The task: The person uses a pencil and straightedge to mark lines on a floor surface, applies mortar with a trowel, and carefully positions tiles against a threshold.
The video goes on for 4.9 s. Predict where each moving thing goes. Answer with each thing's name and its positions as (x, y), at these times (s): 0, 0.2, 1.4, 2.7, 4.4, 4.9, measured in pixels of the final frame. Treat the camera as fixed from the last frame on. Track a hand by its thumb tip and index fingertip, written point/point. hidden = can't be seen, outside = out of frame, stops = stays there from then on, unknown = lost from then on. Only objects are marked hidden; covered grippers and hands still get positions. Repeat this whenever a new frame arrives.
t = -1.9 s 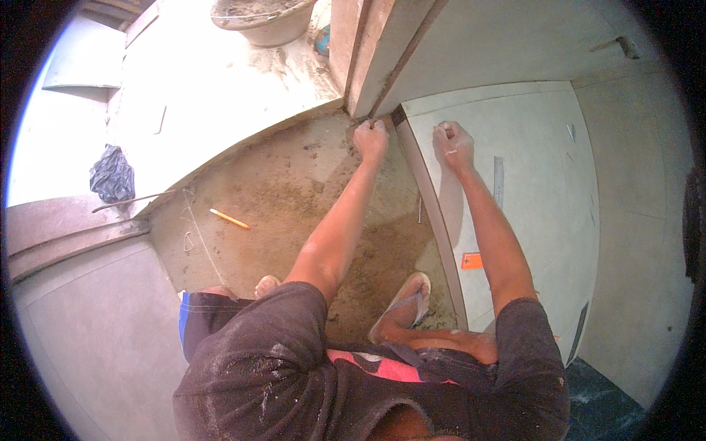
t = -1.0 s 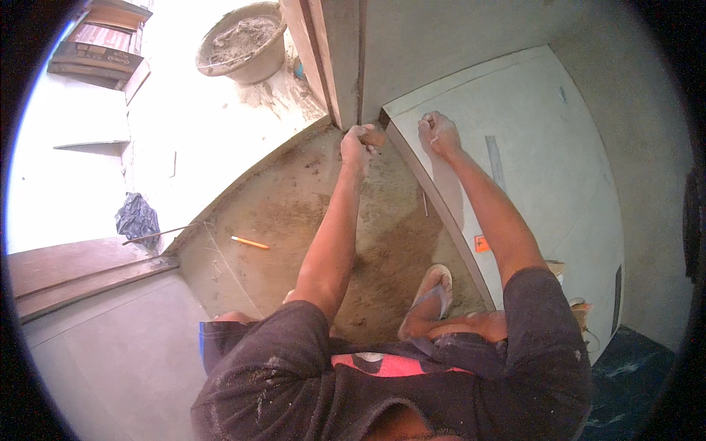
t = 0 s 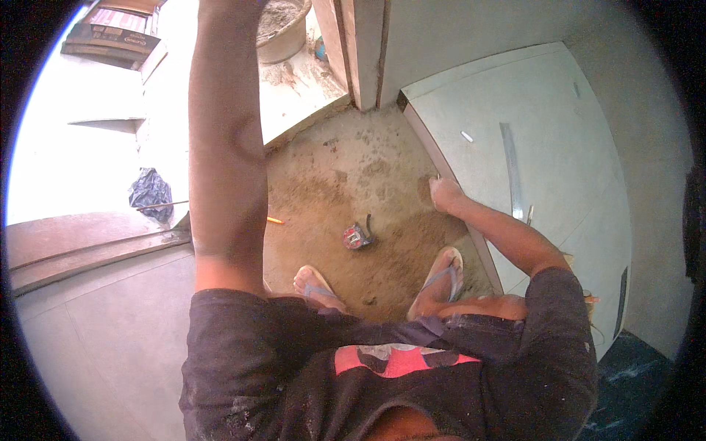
metal nail: (438, 176) (440, 175) (444, 117) stops
right hand: (436, 193)/(436, 186) (438, 192)/(438, 183) (455, 131)/(455, 126) (455, 140)/(453, 134) stops

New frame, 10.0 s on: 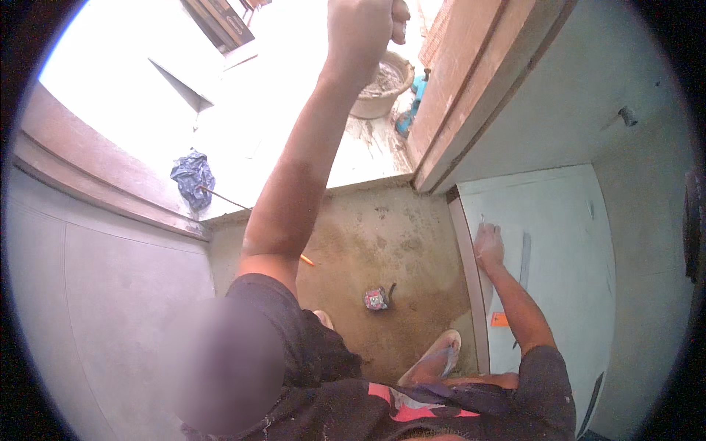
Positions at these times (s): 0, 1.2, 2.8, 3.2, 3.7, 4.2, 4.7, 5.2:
small brown block: (395, 15) outside hidden hidden hidden hidden hidden hidden
left hand: outside/(402, 5) outside/(399, 1) outside outside/(410, 0) outside/(418, 3) outside/(401, 1) outside/(411, 6) (424, 10)/(418, 12)

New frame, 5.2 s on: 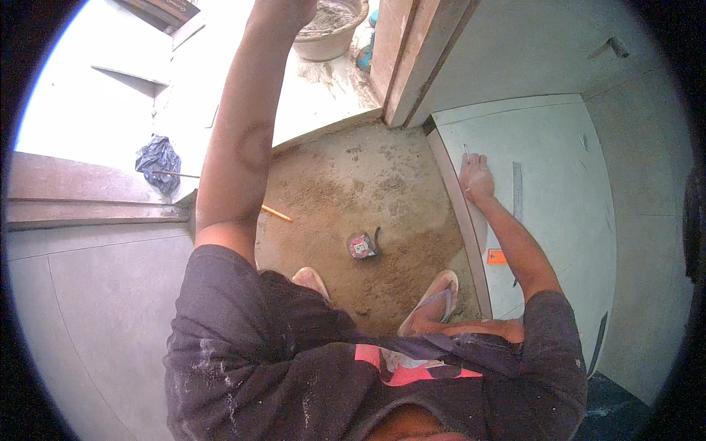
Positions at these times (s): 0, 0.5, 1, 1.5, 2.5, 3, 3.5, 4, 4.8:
small brown block: hidden hidden hidden hidden outside outside hidden hidden (344, 31)
left hand: outside outside outside outside outside outside outside outside (345, 7)/(359, 18)
right hand: (467, 170)/(468, 161) (469, 168)/(471, 163) (468, 169)/(469, 163) (469, 168)/(471, 162) (465, 169)/(466, 163) (467, 169)/(468, 164) (470, 169)/(472, 164) (473, 168)/(476, 162) (493, 225)/(491, 218)

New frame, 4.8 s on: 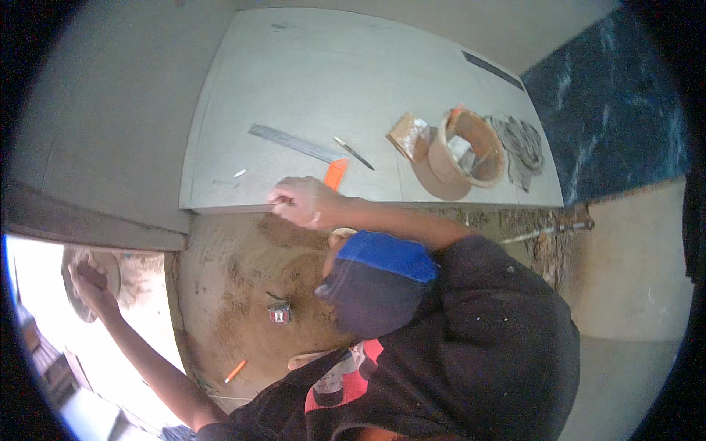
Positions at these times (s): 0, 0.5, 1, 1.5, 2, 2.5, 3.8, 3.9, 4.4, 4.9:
small brown block: (93, 273) (68, 278) hidden hidden hidden hidden (90, 268) (98, 272) (242, 339) (286, 347)
wooden-handled trowel: hidden hidden (495, 375) (495, 375) (476, 383) (481, 390) hidden hidden (246, 265) (120, 348)
left hand: (74, 266)/(84, 255) (57, 273)/(61, 257) (70, 229)/(72, 221) (84, 196)/(85, 190) (95, 179)/(94, 176) (74, 210)/(72, 207) (70, 255)/(70, 260) (93, 252)/(101, 258) (242, 331)/(243, 335) (286, 343)/(283, 348)
right hand: (277, 205)/(274, 200) (474, 171)/(472, 172) (440, 355)/(442, 359) (433, 375)/(434, 379) (496, 352)/(498, 356) (505, 370)/(497, 371) (496, 231)/(496, 216) (486, 196)/(489, 191) (283, 185)/(281, 180) (135, 316)/(133, 299)

